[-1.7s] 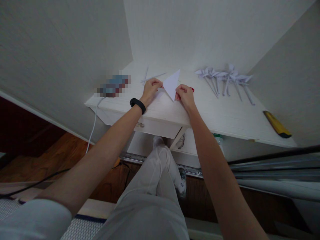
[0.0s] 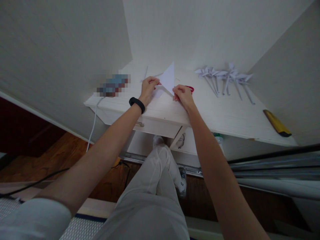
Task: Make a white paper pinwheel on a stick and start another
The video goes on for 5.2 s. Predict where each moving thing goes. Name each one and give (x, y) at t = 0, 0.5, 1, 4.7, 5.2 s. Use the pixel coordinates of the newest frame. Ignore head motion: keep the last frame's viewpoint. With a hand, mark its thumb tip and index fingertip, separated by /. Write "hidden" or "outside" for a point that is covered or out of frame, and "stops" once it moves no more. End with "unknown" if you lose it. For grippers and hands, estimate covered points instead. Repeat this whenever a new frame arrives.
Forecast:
white folded paper square: (169, 79) (171, 81) (172, 83) (175, 94) (175, 94)
left hand: (159, 81)/(159, 82) (161, 82)/(161, 84) (162, 84)/(162, 85) (167, 91)/(167, 91) (167, 90)/(167, 92)
right hand: (172, 87)/(174, 93) (174, 85)/(175, 93) (175, 84)/(176, 92) (186, 80)/(181, 87) (186, 80)/(180, 87)

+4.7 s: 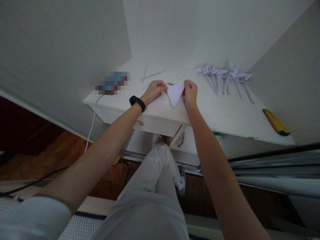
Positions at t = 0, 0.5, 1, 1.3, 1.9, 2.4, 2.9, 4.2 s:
white folded paper square: (175, 93) (176, 93) (175, 93) (173, 90) (172, 87) (173, 85) (172, 83) (170, 82)
left hand: (167, 89)/(167, 89) (167, 89)/(167, 90) (167, 89)/(167, 90) (166, 86)/(165, 87) (164, 83)/(164, 84) (164, 82)/(163, 84) (163, 82)/(162, 83) (161, 81)/(161, 83)
right hand: (186, 78)/(181, 86) (187, 78)/(181, 85) (189, 78)/(183, 86) (184, 79)/(179, 87) (179, 80)/(178, 89) (178, 81)/(177, 91) (175, 83)/(177, 93) (174, 84)/(175, 91)

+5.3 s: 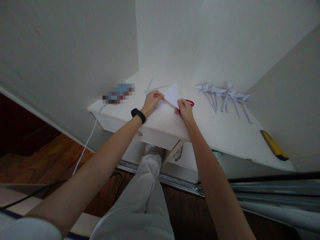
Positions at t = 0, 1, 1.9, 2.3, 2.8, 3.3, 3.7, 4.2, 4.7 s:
white folded paper square: (172, 94) (172, 95) (168, 101) (168, 101) (169, 102) (170, 103) (170, 97) (172, 101) (171, 100)
left hand: (164, 95)/(163, 97) (163, 95)/(163, 97) (163, 94)/(164, 91) (162, 92)/(163, 86) (163, 95)/(163, 89) (164, 93)/(161, 93) (162, 91)/(159, 93) (167, 97)/(164, 94) (167, 97)/(166, 97)
right hand: (178, 99)/(177, 105) (177, 101)/(176, 106) (178, 102)/(176, 105) (178, 102)/(176, 106) (180, 100)/(178, 104) (182, 99)/(179, 102) (182, 97)/(179, 99) (180, 99)/(179, 104) (179, 100)/(181, 99)

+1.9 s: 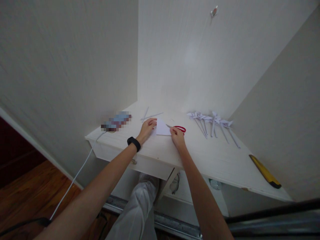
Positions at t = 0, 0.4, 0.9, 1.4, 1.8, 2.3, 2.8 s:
right hand: (171, 130)/(170, 133) (171, 130)/(170, 134) (173, 129)/(171, 132) (175, 127)/(172, 130) (174, 126)/(172, 128) (172, 128)/(172, 131) (171, 128)/(173, 127)

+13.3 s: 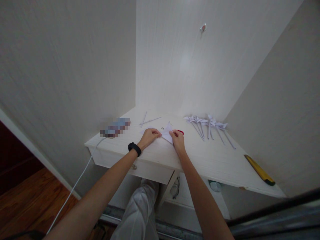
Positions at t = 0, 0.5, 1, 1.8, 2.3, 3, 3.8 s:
white folded paper square: (167, 133) (166, 132) (165, 131) (164, 129) (164, 129) stops
left hand: (161, 135)/(161, 136) (160, 133)/(160, 134) (158, 131)/(158, 133) (157, 130)/(157, 131) stops

